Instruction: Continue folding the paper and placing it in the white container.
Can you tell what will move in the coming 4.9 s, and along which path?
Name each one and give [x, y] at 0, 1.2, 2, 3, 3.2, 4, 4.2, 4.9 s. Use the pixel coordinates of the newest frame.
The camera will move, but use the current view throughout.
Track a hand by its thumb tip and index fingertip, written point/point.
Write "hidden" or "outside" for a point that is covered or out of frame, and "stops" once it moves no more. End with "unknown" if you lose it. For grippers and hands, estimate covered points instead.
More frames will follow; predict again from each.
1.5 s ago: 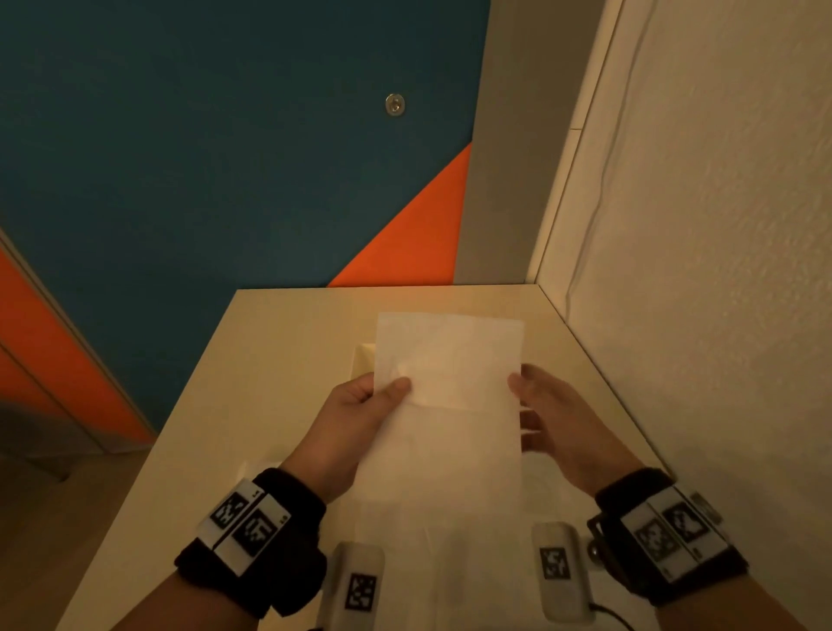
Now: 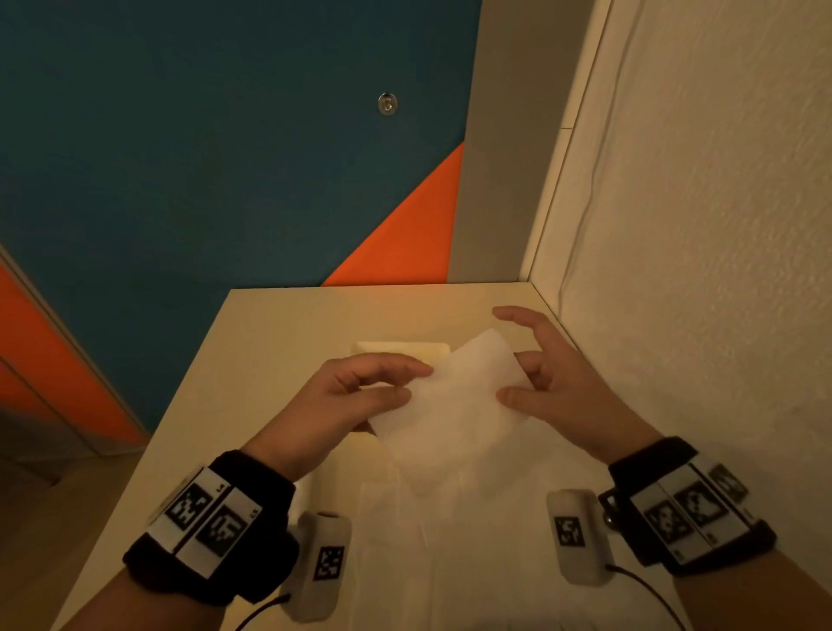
white paper sheet: [450, 411] [268, 518] [250, 476] stops
pair of white paper sheets: hidden [439, 506] [416, 416] [416, 434] [420, 434] [448, 418] [447, 420] [419, 421]
left hand: [411, 391]/[431, 374] [254, 524]/[264, 485] [381, 460]/[390, 447] [386, 394]/[405, 398] [390, 400]/[408, 407] [410, 468]/[403, 369] [406, 466]/[408, 370] [380, 382]/[403, 395]
right hand: [496, 393]/[491, 312] [463, 518]/[455, 476] [450, 419]/[445, 420] [468, 393]/[467, 376] [465, 381]/[458, 370] [510, 348]/[498, 331] [508, 346]/[495, 328] [481, 377]/[473, 366]

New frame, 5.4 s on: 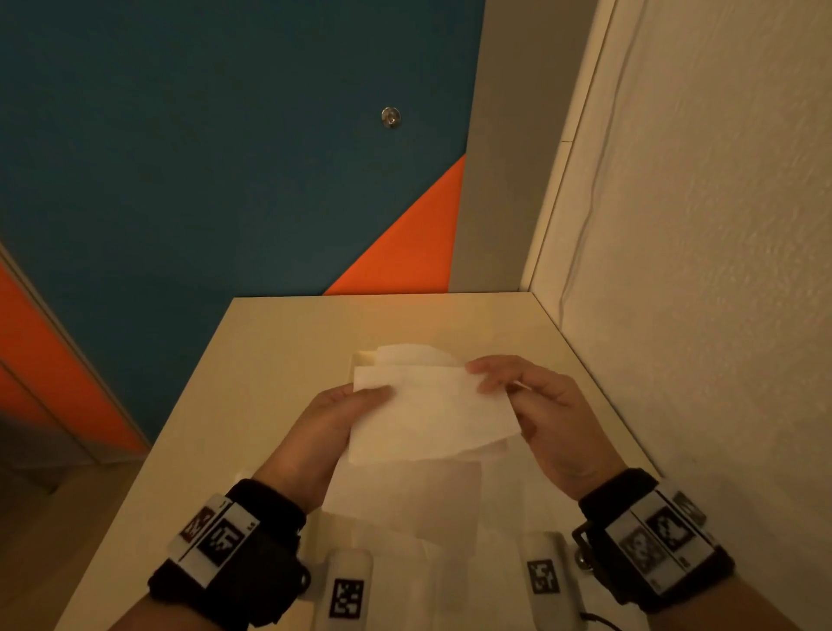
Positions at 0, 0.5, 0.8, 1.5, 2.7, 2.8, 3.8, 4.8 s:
pair of white paper sheets: [422, 432] [431, 425] [419, 445] [417, 410] [453, 478] [453, 474] [417, 401] [323, 463]
left hand: [385, 379]/[414, 388] [354, 371]/[405, 427] [434, 447]/[438, 436] [379, 387]/[400, 382] [441, 472]/[455, 473] [444, 475]/[453, 481] [409, 387]/[414, 377] [326, 450]/[323, 418]
right hand: [500, 395]/[481, 388] [477, 393]/[483, 331] [433, 406]/[416, 351] [478, 418]/[463, 389] [467, 416]/[461, 429] [449, 409]/[444, 418] [430, 416]/[432, 389] [458, 475]/[460, 457]

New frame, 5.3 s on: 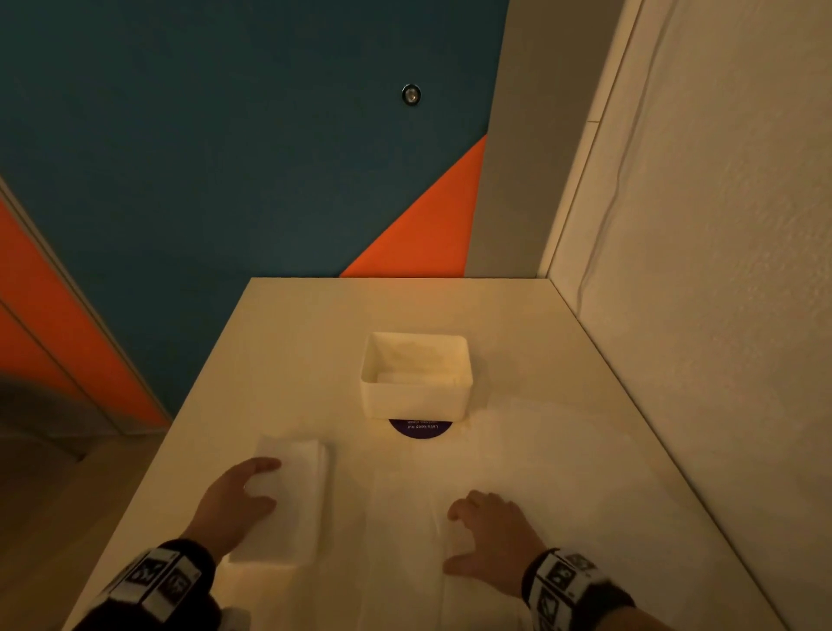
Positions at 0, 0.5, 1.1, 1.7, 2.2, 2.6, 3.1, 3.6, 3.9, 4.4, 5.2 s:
pair of white paper sheets: [286, 501] [289, 480] [289, 480] [289, 480] [289, 480] [289, 480] [289, 480] hidden hidden hidden hidden
white paper sheet: [474, 559] [471, 556] [449, 459] [455, 400] [469, 405] [470, 429] [423, 438] [289, 496] [285, 499] [271, 449] [271, 449]
white paper sheet: hidden hidden hidden hidden hidden hidden hidden [481, 513] [481, 513] [461, 512] [451, 437]
left hand: [269, 504]/[280, 469] [273, 507]/[284, 475] [402, 437]/[394, 476] [411, 370]/[424, 354] [413, 387]/[424, 374] [430, 397]/[449, 385] [410, 435]/[423, 410] [281, 486]/[288, 462] [278, 498]/[285, 470] [293, 501]/[289, 469] [393, 408]/[406, 459]
right hand: [439, 561]/[446, 514] [439, 577]/[454, 548] [459, 416]/[443, 405] [507, 384]/[491, 357] [542, 356]/[510, 354] [496, 404]/[483, 385] [475, 407]/[471, 398] [459, 518]/[454, 472] [443, 534]/[443, 479] [429, 545]/[429, 487] [477, 402]/[460, 391]

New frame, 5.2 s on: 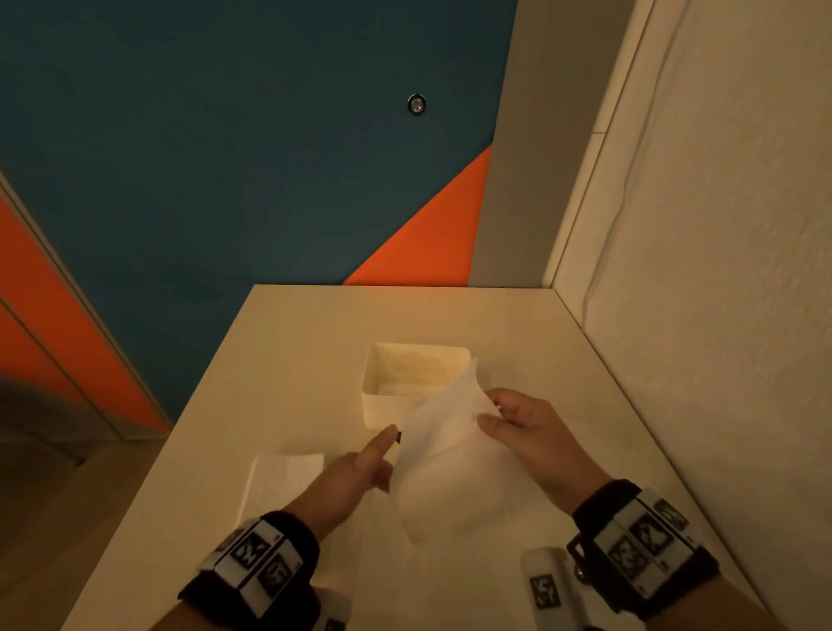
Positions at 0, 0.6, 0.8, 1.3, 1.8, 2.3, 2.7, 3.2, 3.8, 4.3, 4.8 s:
white paper sheet: [452, 455] [449, 418] [451, 417] [459, 413] [462, 439] [463, 492] [339, 473] [305, 516] [305, 502] stops
white paper sheet: hidden hidden hidden hidden hidden hidden hidden [548, 510] [546, 509] [483, 475] [469, 414]
left hand: [393, 424]/[406, 476] [400, 394]/[415, 386] [411, 395]/[423, 389] [406, 405]/[422, 390] [416, 414]/[425, 398] [449, 462]/[473, 448] [305, 463]/[318, 439] [276, 516]/[279, 490] [269, 512]/[265, 489] [464, 407]/[469, 401] [423, 383]/[446, 378]
right hand: [480, 418]/[462, 407] [495, 423]/[479, 395] [495, 422]/[480, 393] [505, 413]/[488, 385] [505, 420]/[507, 386] [477, 443]/[474, 398] [549, 466]/[548, 451] [550, 491]/[556, 460] [567, 458]/[565, 472] [478, 412]/[478, 416] [512, 381]/[519, 354]

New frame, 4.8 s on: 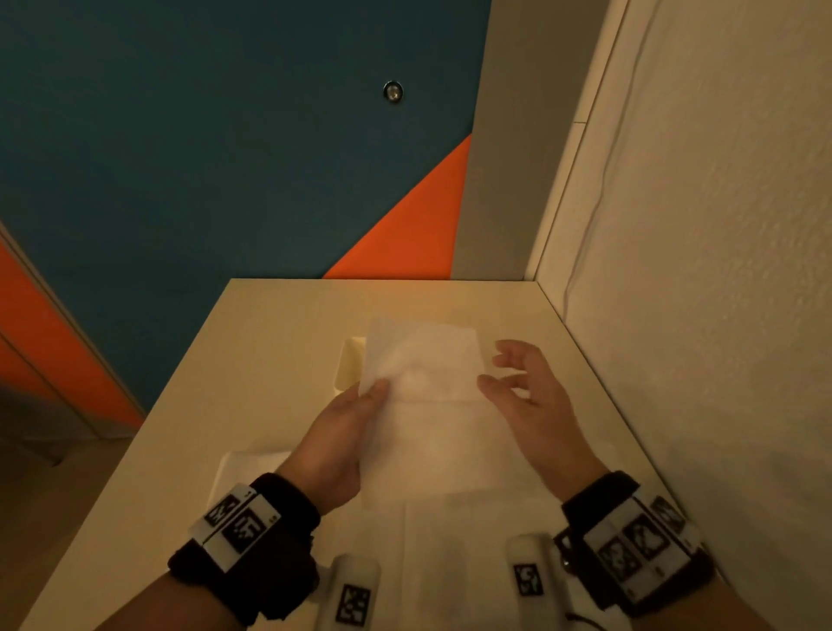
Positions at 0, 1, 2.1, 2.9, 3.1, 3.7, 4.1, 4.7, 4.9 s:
white paper sheet: [435, 410] [451, 417] [289, 467] [259, 514] [259, 513] [248, 463] stops
white paper sheet: hidden hidden [440, 540] [440, 540] [440, 540] [438, 528] [412, 500] [428, 425] [428, 408]
left hand: [388, 378]/[413, 372] [408, 410]/[421, 383] [275, 465]/[279, 431] [233, 522]/[250, 483] [229, 523]/[253, 486] [244, 515]/[240, 482] [320, 487]/[308, 434] [405, 400]/[407, 413] [397, 389]/[408, 396]
right hand: [480, 375]/[488, 347] [515, 386]/[510, 364] [471, 481]/[471, 468] [439, 518]/[454, 491] [432, 522]/[448, 486] [421, 508]/[427, 485] [416, 468]/[419, 467] [482, 377]/[481, 365] [488, 408]/[473, 390]

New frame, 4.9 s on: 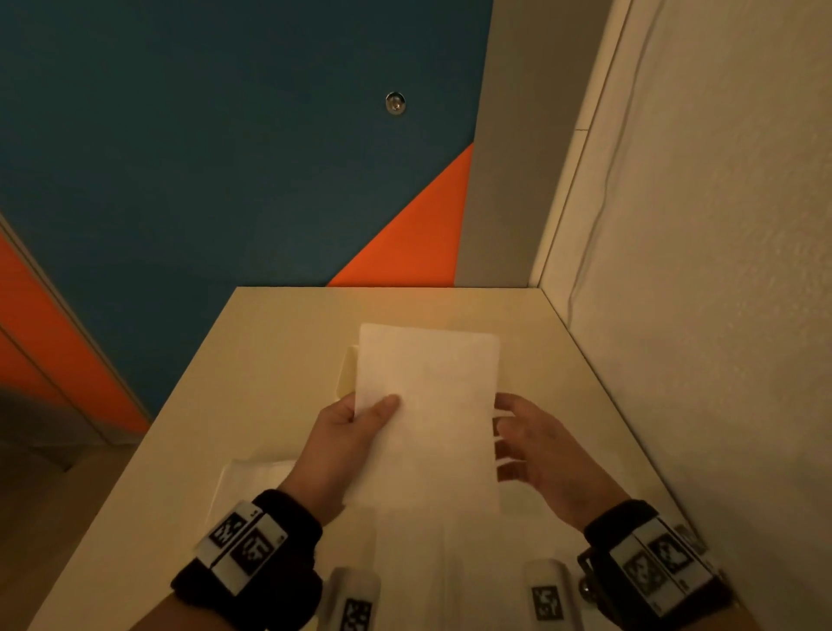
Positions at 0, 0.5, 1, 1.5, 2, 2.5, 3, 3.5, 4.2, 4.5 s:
white paper sheet: [426, 419] [453, 427] [443, 427] [415, 496] [260, 518] [251, 532] stops
white paper sheet: hidden hidden hidden hidden hidden [551, 520] [531, 518] [529, 525] [493, 517] [469, 448]
spread of loose white paper sheets: [455, 559] [455, 559] [455, 559] [455, 559] [455, 559] [455, 559] [448, 541] [429, 550] stops
left hand: [396, 399]/[407, 407] [397, 411]/[418, 400] [401, 419]/[404, 394] [423, 468]/[452, 448] [263, 503]/[274, 475] [243, 545]/[254, 504] [235, 542]/[244, 504] [228, 542]/[244, 506] [279, 503]/[277, 469] [393, 468]/[388, 460]
right hand: [487, 420]/[473, 401] [505, 411]/[488, 396] [495, 418]/[503, 369] [444, 432]/[427, 382] [510, 493]/[539, 453] [495, 554]/[541, 479] [492, 532]/[528, 490] [506, 565]/[515, 519] [505, 477]/[517, 482] [501, 398]/[506, 403]

